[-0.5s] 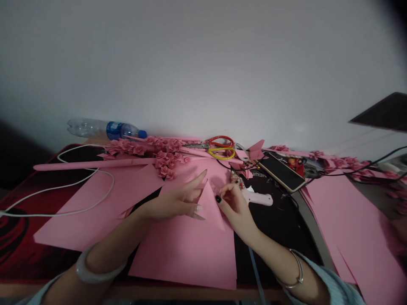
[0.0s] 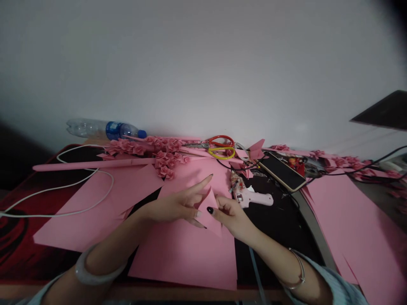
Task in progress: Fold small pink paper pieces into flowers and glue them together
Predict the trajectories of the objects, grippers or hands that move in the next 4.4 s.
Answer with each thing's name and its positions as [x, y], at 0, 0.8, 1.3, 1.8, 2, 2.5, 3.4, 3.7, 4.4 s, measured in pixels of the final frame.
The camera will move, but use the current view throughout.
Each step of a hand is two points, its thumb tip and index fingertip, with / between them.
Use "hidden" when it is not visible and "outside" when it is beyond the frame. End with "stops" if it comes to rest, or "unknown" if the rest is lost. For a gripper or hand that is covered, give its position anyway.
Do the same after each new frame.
small pink paper square: [211, 212] [210, 203] [210, 201] [206, 191] [205, 192] [211, 213] [205, 222] [203, 206] [205, 198]
left hand: [206, 217]/[214, 176] [212, 202]/[201, 213] [211, 202]/[202, 211] [205, 186]/[194, 196] [204, 187]/[193, 197] [210, 210]/[195, 217] [204, 219]/[185, 220] [207, 204]/[204, 199] [206, 209]/[212, 186]
right hand: [208, 206]/[220, 215] [211, 199]/[221, 213] [212, 199]/[213, 216] [210, 201]/[214, 217] [209, 205]/[214, 220] [210, 205]/[217, 216] [217, 194]/[220, 208] stops

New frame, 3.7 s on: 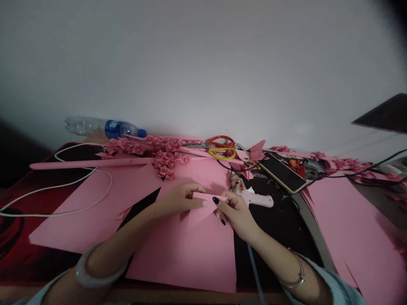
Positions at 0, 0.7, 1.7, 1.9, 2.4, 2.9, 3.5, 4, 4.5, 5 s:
small pink paper square: [203, 208] [205, 199] [207, 196] [205, 199] [207, 205] [208, 198] [205, 205] [207, 207] [206, 203] [206, 201]
left hand: [207, 205]/[204, 200] [206, 211]/[213, 187] [197, 190]/[192, 195] unknown
right hand: [214, 198]/[220, 208] [215, 197]/[221, 211] [220, 194]/[224, 209] [218, 197]/[222, 210] [216, 201]/[214, 200] [215, 198]/[215, 200] [215, 202]/[211, 196] [220, 201]/[213, 200] [211, 203]/[211, 194] [212, 202]/[211, 195]

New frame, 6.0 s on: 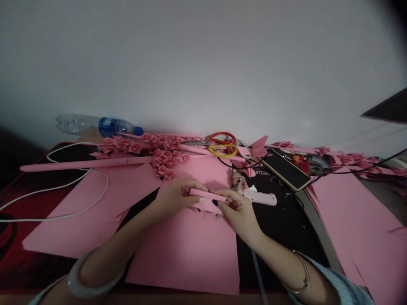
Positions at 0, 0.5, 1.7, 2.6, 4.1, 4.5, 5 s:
small pink paper square: [207, 202] [208, 202] [209, 218] [204, 216] [214, 197] [215, 194] [218, 197]
left hand: [203, 201]/[208, 196] [200, 202]/[207, 199] [208, 218]/[199, 214] [203, 204]/[198, 212] [207, 210]/[214, 196] [211, 209]/[213, 203] [213, 212]/[215, 199]
right hand: [214, 203]/[211, 194] [215, 203]/[211, 196] [215, 203]/[228, 217] [211, 207]/[218, 219] [228, 195]/[219, 198] [225, 194]/[218, 201] [230, 198]/[220, 205]

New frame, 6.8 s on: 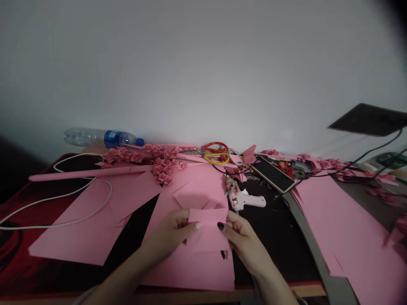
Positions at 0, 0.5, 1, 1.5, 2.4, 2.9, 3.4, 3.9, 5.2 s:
small pink paper square: [208, 230] [211, 227] [212, 200] [206, 207] [206, 210] [208, 213] [205, 211] [203, 204] [206, 207]
left hand: [205, 225]/[207, 230] [207, 222]/[210, 225] [207, 198]/[207, 201] [202, 205]/[206, 203] [202, 210]/[206, 212] [197, 209]/[204, 205] [204, 212]/[203, 204] [199, 204]/[202, 198] [201, 208]/[205, 203]
right hand: [217, 225]/[210, 221] [221, 220]/[212, 218] [221, 198]/[215, 195] [214, 204]/[208, 202] [211, 208]/[208, 207] [219, 209]/[214, 204] [210, 213]/[211, 202] [214, 205]/[219, 198] [213, 209]/[222, 202]

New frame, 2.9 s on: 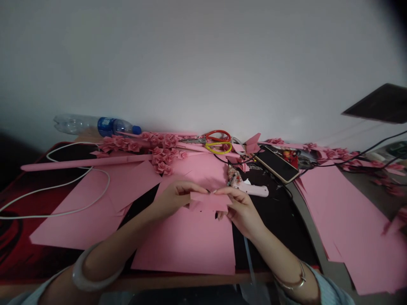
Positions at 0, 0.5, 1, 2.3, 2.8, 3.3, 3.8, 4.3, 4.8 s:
small pink paper square: [209, 202] [206, 200] [205, 194] [208, 197] [210, 204] [211, 204] [211, 207] [211, 212] [208, 218]
left hand: [199, 199]/[206, 194] [206, 202]/[205, 193] [200, 194]/[203, 187] [202, 198]/[206, 193] [204, 203]/[211, 199] [204, 205]/[210, 200] [206, 203]/[209, 205] [205, 205]/[207, 212] [205, 212]/[207, 222]
right hand: [221, 199]/[216, 194] [212, 203]/[213, 191] [215, 195]/[221, 188] [215, 199]/[224, 192] [215, 207]/[214, 200] [218, 208]/[215, 200] [218, 210]/[214, 202] [214, 213]/[211, 209] [216, 212]/[227, 226]

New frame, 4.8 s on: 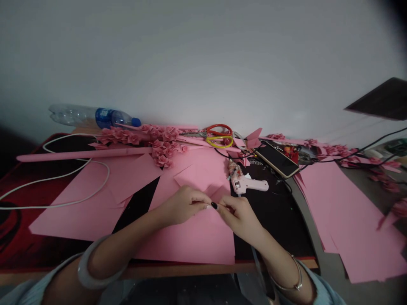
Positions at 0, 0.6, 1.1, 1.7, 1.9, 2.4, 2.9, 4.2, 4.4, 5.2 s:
small pink paper square: [209, 211] [212, 204] [209, 188] [215, 201] [214, 200] [213, 195] [218, 200] [214, 188] [212, 190] [213, 194]
left hand: [206, 205]/[207, 214] [205, 190]/[193, 199] [199, 179]/[195, 189] [211, 222]/[218, 189] [210, 206]/[217, 189] [207, 190]/[204, 197] [202, 195]/[212, 194] [209, 194]/[199, 205] [204, 191]/[189, 202] [207, 194]/[206, 195]
right hand: [217, 204]/[228, 218] [229, 193]/[239, 210] [224, 199]/[221, 189] [226, 203]/[219, 189] [226, 201]/[219, 187] [219, 199]/[219, 197] [231, 199]/[226, 193] [236, 188]/[231, 183] [226, 195]/[221, 184] [225, 194]/[221, 196]

